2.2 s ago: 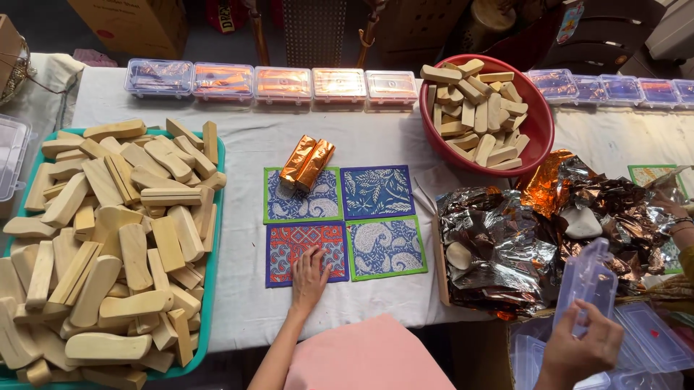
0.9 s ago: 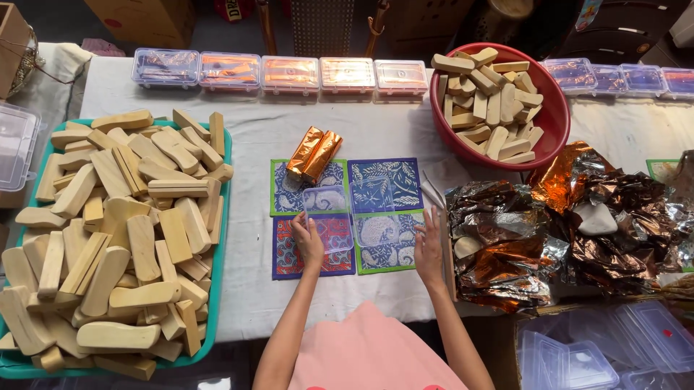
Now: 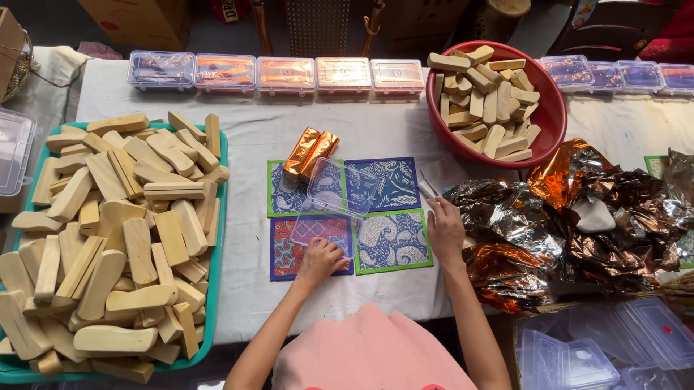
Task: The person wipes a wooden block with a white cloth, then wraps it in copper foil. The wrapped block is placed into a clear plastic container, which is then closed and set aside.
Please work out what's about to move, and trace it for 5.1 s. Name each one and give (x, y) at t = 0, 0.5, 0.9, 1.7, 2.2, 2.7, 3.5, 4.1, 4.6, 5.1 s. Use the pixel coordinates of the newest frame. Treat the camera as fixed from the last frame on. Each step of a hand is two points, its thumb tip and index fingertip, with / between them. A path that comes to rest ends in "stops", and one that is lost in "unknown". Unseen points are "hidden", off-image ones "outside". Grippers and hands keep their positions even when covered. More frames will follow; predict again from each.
clear plastic container with hinged lid: (331, 208) (334, 207) (337, 206) (341, 208) stops
white cloth: (438, 181) (437, 180) (378, 177) (350, 217) (341, 217) (339, 220) (351, 221) (325, 216) (357, 218) (325, 221)
left hand: (348, 261)/(341, 253) (331, 242)/(311, 219) (338, 239)/(303, 219) (340, 241)/(309, 218) (338, 245)/(312, 220) stops
right hand: (431, 213)/(434, 200) (422, 203)/(431, 196) (388, 190)/(393, 177) (346, 221)/(345, 206) (331, 236)/(325, 232) (337, 235)/(330, 233) (358, 232)/(355, 224) (324, 222)/(318, 216) (358, 224)/(359, 221) (322, 230)/(318, 230)

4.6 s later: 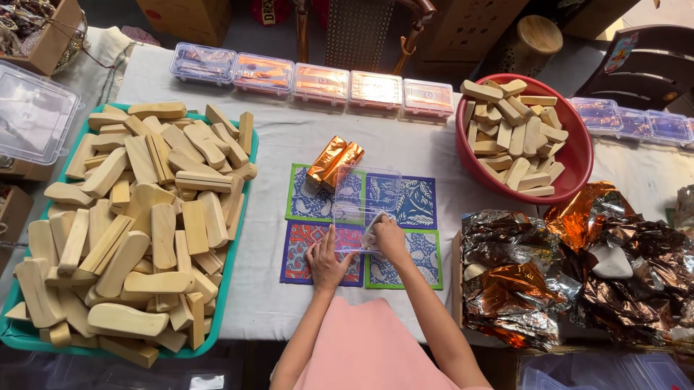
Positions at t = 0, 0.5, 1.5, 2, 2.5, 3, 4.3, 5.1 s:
clear plastic container with hinged lid: (362, 214) (367, 217) (372, 220) (368, 223) (370, 218) (384, 205) (406, 197) (398, 232)
white cloth: (374, 230) (341, 228) (347, 232) (443, 190) (439, 205) stops
copper foil-wrapped block: (344, 166) (344, 166) (344, 166) (344, 166) (344, 166) (344, 166) (354, 159) (378, 217)
left hand: (357, 253)/(331, 226) (354, 255)/(332, 227) (355, 258)/(332, 229) (359, 256)/(333, 227) (361, 254)/(333, 225) (340, 168)/(335, 164) (356, 172)/(340, 160) (373, 229)/(364, 208)
right hand: (375, 235)/(376, 232) (340, 237)/(336, 237) (348, 245)/(344, 243) (435, 201)/(436, 195) (388, 234)/(393, 217) (403, 237)/(401, 220) (411, 240)/(408, 222) (390, 225)/(380, 218)

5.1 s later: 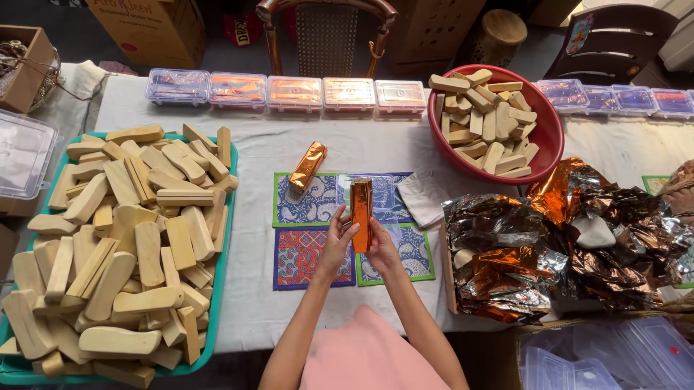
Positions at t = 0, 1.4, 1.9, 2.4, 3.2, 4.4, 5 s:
clear plastic container with hinged lid: (374, 206) (374, 206) (374, 206) (374, 206) (352, 216) stops
copper foil-wrapped block: (361, 214) (363, 231) (363, 244) (363, 244) (362, 239) (353, 218) (350, 223)
copper foil-wrapped block: (308, 166) (308, 166) (308, 166) (308, 166) (308, 166) (313, 162) (286, 193)
left hand: (355, 225)/(346, 206) (354, 227)/(345, 223) (351, 238)/(344, 232) (365, 255)/(364, 238) (352, 254)/(352, 234) (317, 174)/(300, 157) (291, 193)/(289, 192)
right hand: (373, 220)/(362, 215) (375, 228)/(372, 220) (370, 239)/(370, 236) (370, 246)/(369, 232) (382, 226)/(392, 207) (350, 239)/(353, 226) (352, 236)/(351, 225)

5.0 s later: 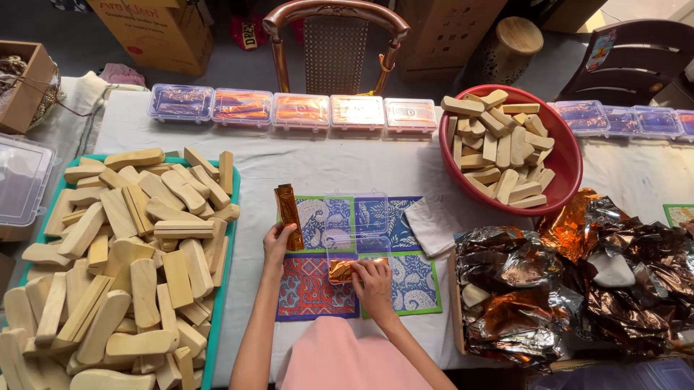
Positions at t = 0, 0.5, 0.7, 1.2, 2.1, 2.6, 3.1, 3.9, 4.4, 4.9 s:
clear plastic container with hinged lid: (358, 245) (358, 245) (358, 245) (358, 245) (358, 245) (358, 245) (357, 254) (360, 265) stops
copper foil-wrapped block: (352, 270) (355, 294) stops
copper foil-wrapped block: (288, 217) (340, 248) (347, 255) (359, 262) stops
left hand: (292, 223)/(291, 220) (345, 259)/(344, 247) (354, 271)/(351, 253) (350, 267)/(339, 239) (343, 260)/(330, 254) (343, 260)/(340, 253) (334, 254)/(333, 246) (323, 253)/(324, 249) (345, 277)/(321, 243) (348, 293)/(345, 261)
right hand: (355, 273)/(354, 262) (363, 258)/(357, 248) (369, 261)/(365, 252) (383, 259)/(381, 252) (366, 254)/(367, 252) (367, 257)/(369, 249) (381, 245)/(394, 223) (387, 256)/(387, 240) (384, 263)/(390, 242) (370, 291)/(376, 256)

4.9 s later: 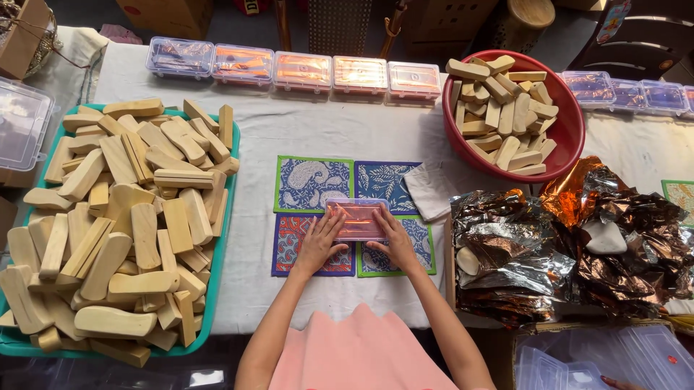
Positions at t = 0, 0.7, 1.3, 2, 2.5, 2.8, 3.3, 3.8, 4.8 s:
clear plastic container with hinged lid: (357, 220) (357, 219) (353, 222) (341, 224) (347, 219) (364, 219) (344, 222) (347, 221) (353, 220)
white cloth: (429, 190) (429, 190) (419, 184) (357, 218) (371, 213) (338, 216) (361, 212) (372, 222) (378, 221)
left hand: (347, 246)/(344, 214) (344, 244)/(345, 215) (333, 248)/(313, 225) (330, 245)/(319, 225) (330, 243)/(321, 225) (325, 247)/(320, 232) (330, 245)/(323, 225) (328, 246)/(322, 226) (334, 246)/(323, 223)
right hand: (368, 244)/(375, 210) (370, 246)/(377, 210) (408, 206)/(416, 193) (339, 220)/(350, 194) (359, 220)/(372, 196) (322, 228)/(330, 202) (338, 214)/(352, 190) (356, 225)/(369, 202) (383, 219)/(393, 205)

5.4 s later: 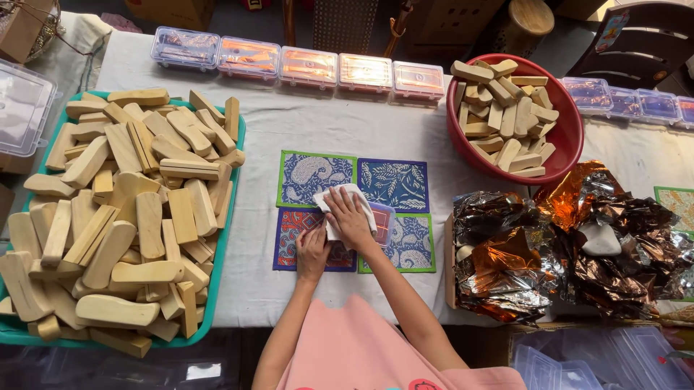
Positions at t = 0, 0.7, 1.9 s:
clear plastic container with hinged lid: (367, 224) (360, 225) (353, 207)
white cloth: (345, 209) (403, 212) (427, 207)
copper foil-wrapped block: (378, 235) (378, 235) (356, 222)
copper foil-wrapped block: (381, 219) (381, 219) (357, 204)
left hand: (331, 243)/(324, 221) (335, 242)/(323, 221) (334, 221)/(314, 214)
right hand: (328, 217)/(326, 195) (408, 200)/(414, 189) (382, 221)/(387, 207)

